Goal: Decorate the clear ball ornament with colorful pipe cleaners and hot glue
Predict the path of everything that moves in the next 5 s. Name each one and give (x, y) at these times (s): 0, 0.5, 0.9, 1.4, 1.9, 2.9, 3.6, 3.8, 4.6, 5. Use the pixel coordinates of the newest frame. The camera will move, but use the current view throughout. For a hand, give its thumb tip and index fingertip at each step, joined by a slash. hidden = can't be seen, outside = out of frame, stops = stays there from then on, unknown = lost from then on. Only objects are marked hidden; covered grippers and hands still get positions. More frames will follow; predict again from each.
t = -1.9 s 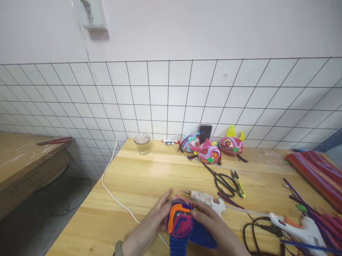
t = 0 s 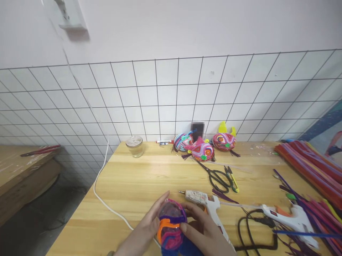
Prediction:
ball ornament with blue ears and pipe cleaner decoration: (173, 228) (172, 228) (172, 228) (170, 227) (173, 228) (188, 211) (181, 219) (180, 218) (178, 221) (174, 225)
left hand: (156, 217)/(168, 194) (157, 215)/(168, 195) (164, 221)/(168, 195) (165, 219)/(168, 194) (160, 214)/(170, 194) (156, 199)/(156, 206) (155, 198)/(155, 200) (154, 195)/(154, 193) (151, 193)/(148, 193) (155, 209)/(166, 193)
right hand: (181, 222)/(175, 208) (180, 225)/(174, 210) (178, 224)/(172, 209) (179, 220)/(173, 207) (178, 217)/(173, 208) (198, 199)/(188, 202) (192, 202)/(179, 202) (191, 202)/(178, 203) (190, 205)/(178, 205) (186, 213)/(178, 207)

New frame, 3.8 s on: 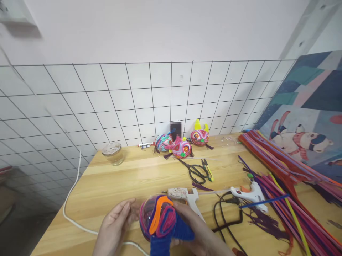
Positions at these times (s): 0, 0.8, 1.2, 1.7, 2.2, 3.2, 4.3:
ball ornament with blue ears and pipe cleaner decoration: (159, 220) (158, 223) (154, 228) (150, 233) (147, 209) (143, 200) (154, 211)
left hand: (133, 203)/(135, 200) (130, 202)/(127, 202) (133, 217)/(147, 198) (142, 217)/(149, 201) (133, 204)/(143, 194) (134, 206)/(136, 193) (145, 215)/(146, 202)
right hand: (169, 201)/(157, 205) (168, 204)/(157, 206) (164, 213)/(158, 209) (165, 212)/(160, 207) (176, 195)/(174, 199) (166, 210)/(166, 204) (158, 229)/(157, 203)

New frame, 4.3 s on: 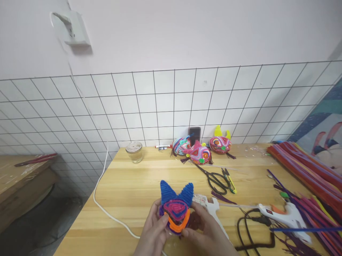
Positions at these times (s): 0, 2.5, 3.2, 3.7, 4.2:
ball ornament with blue ears and pipe cleaner decoration: (176, 211) (169, 210) (171, 210) (171, 210) (169, 208)
blue pipe cleaner: (305, 230) (186, 226) (187, 231) (185, 232) (176, 222)
left hand: (168, 212)/(168, 201) (169, 214)/(161, 197) (173, 224)/(167, 195) (168, 212)/(167, 197) (161, 206)/(165, 197)
right hand: (181, 229)/(178, 204) (192, 229)/(188, 234) (183, 223)/(178, 226) (180, 226)/(175, 226) (189, 231)/(176, 224)

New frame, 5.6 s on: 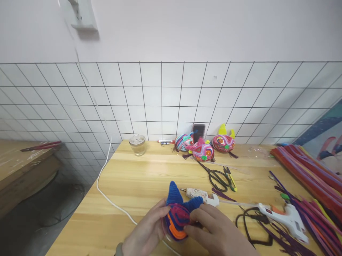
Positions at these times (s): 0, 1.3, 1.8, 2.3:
ball ornament with blue ears and pipe cleaner decoration: (177, 217) (179, 219) (165, 196) (163, 192)
blue pipe cleaner: (176, 225) hidden (161, 250) (161, 250)
left hand: (172, 208)/(180, 200) (170, 203)/(179, 202) (155, 191)/(164, 188) (160, 202)/(161, 184)

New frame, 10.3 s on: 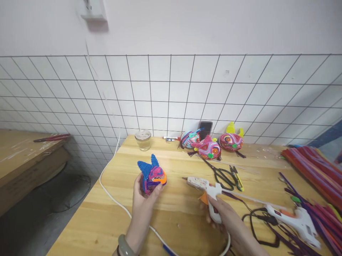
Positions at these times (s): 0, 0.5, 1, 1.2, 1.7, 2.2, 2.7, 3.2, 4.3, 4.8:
ball ornament with blue ears and pipe cleaner decoration: (153, 177) (154, 178) (165, 184) (173, 193) (176, 196) (175, 197) (175, 196) (178, 197) (179, 202) (179, 202)
white glue gun with stained barrel: (210, 192) (198, 189) stops
blue pipe cleaner: (169, 250) (169, 250) (196, 225) (190, 208) (200, 212) (198, 214) (200, 215) (203, 218) (195, 220) (195, 222)
left hand: (159, 182)/(147, 172) (161, 183)/(148, 172) (171, 194)/(160, 175) (177, 204)/(170, 180) (179, 210)/(174, 183) (179, 202)/(174, 185) (178, 201)/(174, 186) (173, 194)/(176, 186) stops
right hand: (205, 193)/(203, 203) (185, 241)/(187, 245) (192, 226)/(189, 229) (197, 213)/(193, 214) (189, 213)/(183, 211) (188, 215)/(179, 211) (186, 216)/(178, 209) (190, 218)/(181, 209) (196, 224)/(184, 216) (196, 224)/(183, 220)

